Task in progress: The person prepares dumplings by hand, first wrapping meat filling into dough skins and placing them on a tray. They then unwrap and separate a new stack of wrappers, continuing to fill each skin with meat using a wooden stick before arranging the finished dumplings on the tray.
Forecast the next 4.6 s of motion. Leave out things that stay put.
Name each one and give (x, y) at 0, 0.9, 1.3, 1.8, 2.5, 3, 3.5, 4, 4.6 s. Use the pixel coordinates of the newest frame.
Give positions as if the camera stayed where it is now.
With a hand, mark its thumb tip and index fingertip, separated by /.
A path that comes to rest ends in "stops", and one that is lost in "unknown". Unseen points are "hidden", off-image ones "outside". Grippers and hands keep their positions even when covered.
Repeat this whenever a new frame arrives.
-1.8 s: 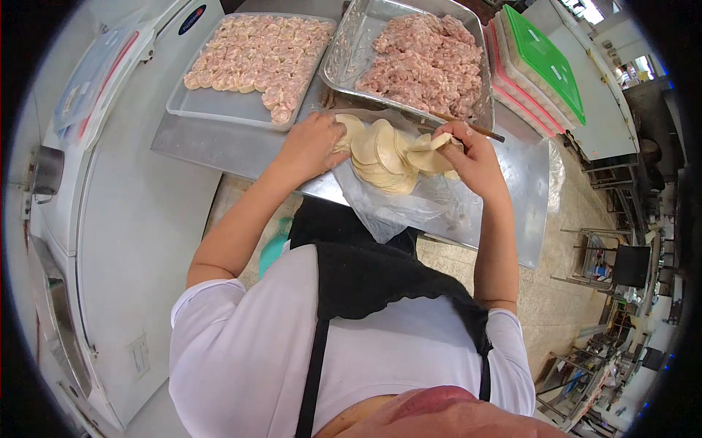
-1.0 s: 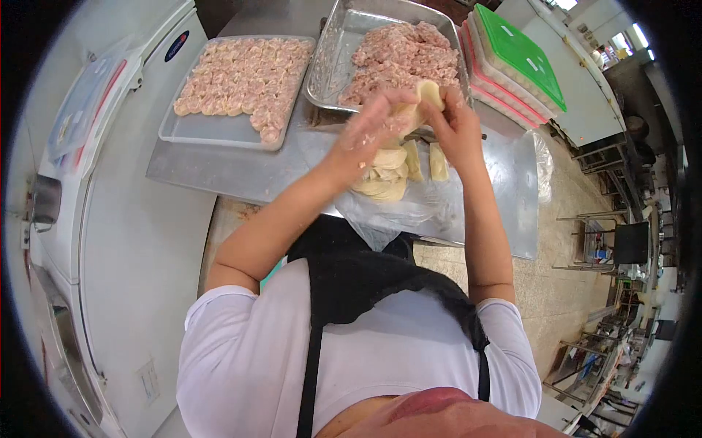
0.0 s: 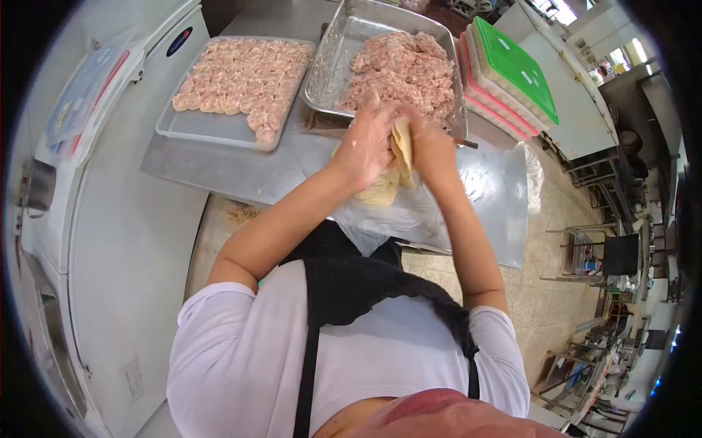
stack of round dough wrappers: (393, 162) (368, 167) (377, 173) (376, 165) (372, 170) (367, 170) (360, 168) (370, 181) (370, 181)
left hand: (366, 89)/(403, 100) (355, 170)/(345, 158) (378, 172)/(376, 151) (350, 153)/(356, 138) (359, 161)/(358, 153) (343, 136)/(343, 128) (303, 141)/(303, 146) (361, 148)/(365, 147) (365, 148)/(370, 149)
right hand: (407, 129)/(403, 109) (392, 145)/(389, 141) (405, 169)/(408, 156) (414, 140)/(410, 139) (438, 177)/(443, 174) (405, 155)/(409, 147) (380, 168)/(381, 154) (379, 154)/(378, 158) (382, 156)/(381, 156)

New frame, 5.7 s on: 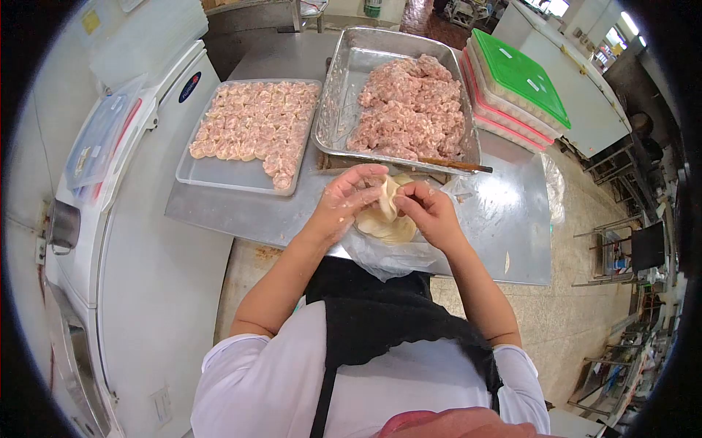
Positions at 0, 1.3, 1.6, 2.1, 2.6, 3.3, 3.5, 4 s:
stack of round dough wrappers: (386, 221) (392, 210) (377, 206) stops
round dough wrapper for a dumpling: hidden hidden hidden (349, 189) (354, 182) (478, 216) (526, 251) (543, 293)
left hand: (378, 189)/(384, 167) (385, 200)/(385, 185) (337, 183)/(343, 179) (364, 167)/(360, 168) (359, 176)/(360, 173) (477, 219)/(473, 216) (517, 244)/(523, 237) (524, 305)/(551, 278)
right hand: (395, 200)/(397, 198) (439, 183)/(439, 176) (421, 181)/(419, 171) (422, 195)/(414, 182) (429, 213)/(433, 190) (474, 234)/(480, 221) (480, 245)/(487, 228) (486, 236)/(487, 233)

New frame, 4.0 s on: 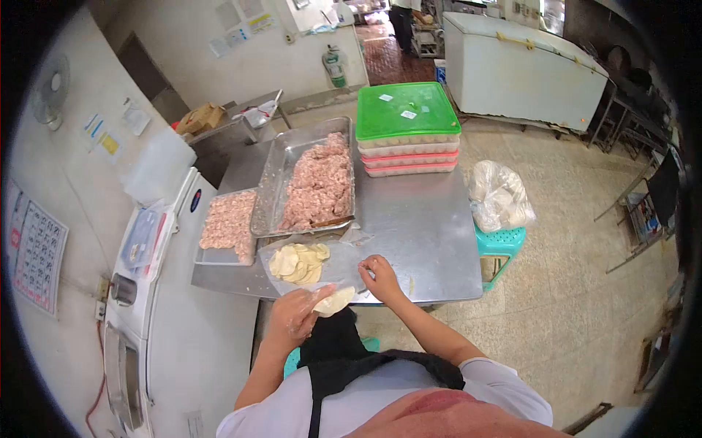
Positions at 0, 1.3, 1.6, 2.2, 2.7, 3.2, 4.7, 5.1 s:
wooden filling stick: (332, 222) (332, 222) (332, 222) (332, 222) (326, 222) (310, 218) (283, 223) (288, 203)
round dough wrapper for a dumpling: (335, 301) (295, 326) (270, 285) (250, 242) (248, 246) (231, 246) (237, 235) (262, 198)
left hand: (313, 309)/(329, 288) (290, 313)/(288, 314) (265, 280)/(270, 281) (249, 236)/(255, 231) (243, 237)/(249, 233) (230, 244)/(235, 241) (231, 229)/(238, 226) (238, 190)/(261, 180)
right hand: (362, 267)/(364, 265) (359, 264)/(363, 263) (358, 261)/(362, 259) (337, 227)/(341, 218) (326, 222)/(331, 213) (309, 212)/(319, 212) (280, 221)/(290, 223) (289, 210)/(290, 202)

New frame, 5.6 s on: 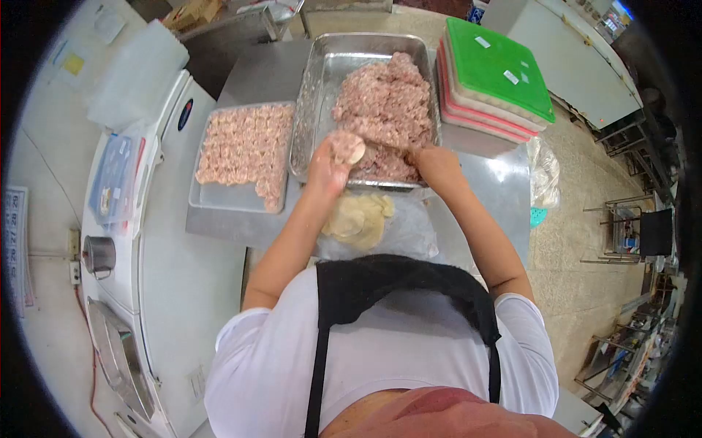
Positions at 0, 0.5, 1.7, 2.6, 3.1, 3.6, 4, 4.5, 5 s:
wooden filling stick: (391, 148) (408, 149) (421, 139) (393, 171) (302, 161) (349, 173) (387, 173) (395, 188) (421, 178)
round dough wrapper for a dumpling: (347, 148) (352, 146) (373, 157) (350, 165) (255, 176) (236, 198) (260, 197) stops
left hand: (326, 129)/(345, 126) (322, 112)/(351, 106) (397, 163)/(384, 138) (373, 177)/(368, 153) (275, 193)/(269, 161) (238, 206)/(234, 182) (259, 202)/(254, 171) (260, 203)/(254, 177) (372, 212)/(376, 200)
right hand: (413, 154)/(413, 149) (424, 164)/(419, 148) (459, 155)/(454, 150) (426, 185)/(416, 173) (322, 186)/(323, 170) (352, 198)/(354, 187) (388, 209)/(388, 198) (410, 201)/(412, 195) (438, 176)/(441, 176)

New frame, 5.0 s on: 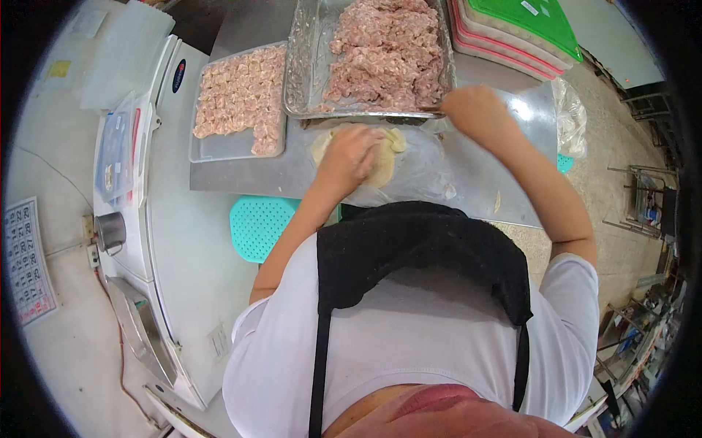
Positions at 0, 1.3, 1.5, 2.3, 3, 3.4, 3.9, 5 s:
wooden filling stick: (432, 107) (412, 101) (376, 109) (371, 82) (472, 66) (449, 100) (484, 106) (390, 76)
round dough wrapper for a dumpling: (380, 142) (289, 127) (274, 125) (310, 70) (315, 54) (325, 58) (325, 67) (319, 70)
left hand: (376, 146)/(380, 132) (267, 118)/(273, 113) (253, 118)/(260, 113) (269, 55)/(312, 43) (300, 50)/(306, 30) (348, 65)/(330, 41) (349, 64)/(331, 41) (339, 75)/(332, 65)
right hand: (451, 105)/(455, 104) (423, 89)/(429, 91) (371, 110)/(376, 111) (372, 88)/(369, 76) (475, 100)/(484, 99) (447, 132)/(460, 130) (476, 136)/(477, 135) (402, 85)/(401, 76)

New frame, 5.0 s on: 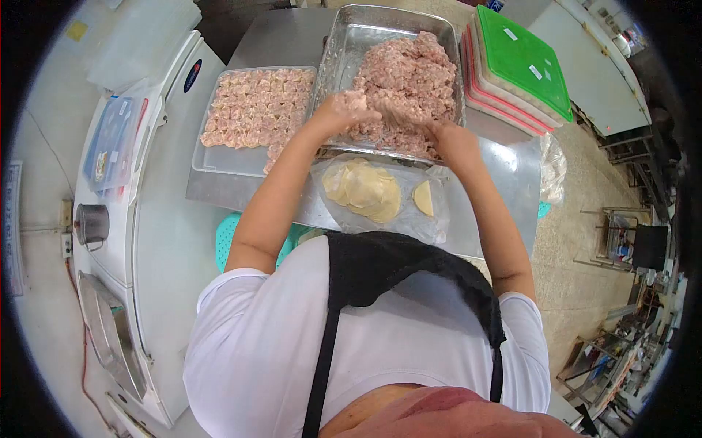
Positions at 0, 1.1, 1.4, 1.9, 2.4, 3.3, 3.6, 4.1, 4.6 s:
wooden filling stick: (406, 120) (428, 129) (408, 122) (374, 118) (393, 127) (421, 138) stops
round dough wrapper for a dumpling: (353, 105) (394, 119) (373, 120) (252, 121) (258, 150) stops
left hand: (373, 114)/(365, 103) (417, 137)/(406, 104) (388, 133)/(378, 113) (268, 134)/(261, 114) (259, 156)/(250, 129) (318, 201)/(319, 186) (332, 222)/(340, 209) (315, 236)/(328, 221) (306, 231)/(317, 225)
right hand: (425, 133)/(424, 125) (462, 145)/(452, 130) (449, 143)/(446, 130) (362, 137)/(359, 126) (377, 150)/(371, 152) (469, 197)/(468, 199) (474, 257)/(472, 255) (433, 284)/(431, 287) (438, 265)/(428, 277)

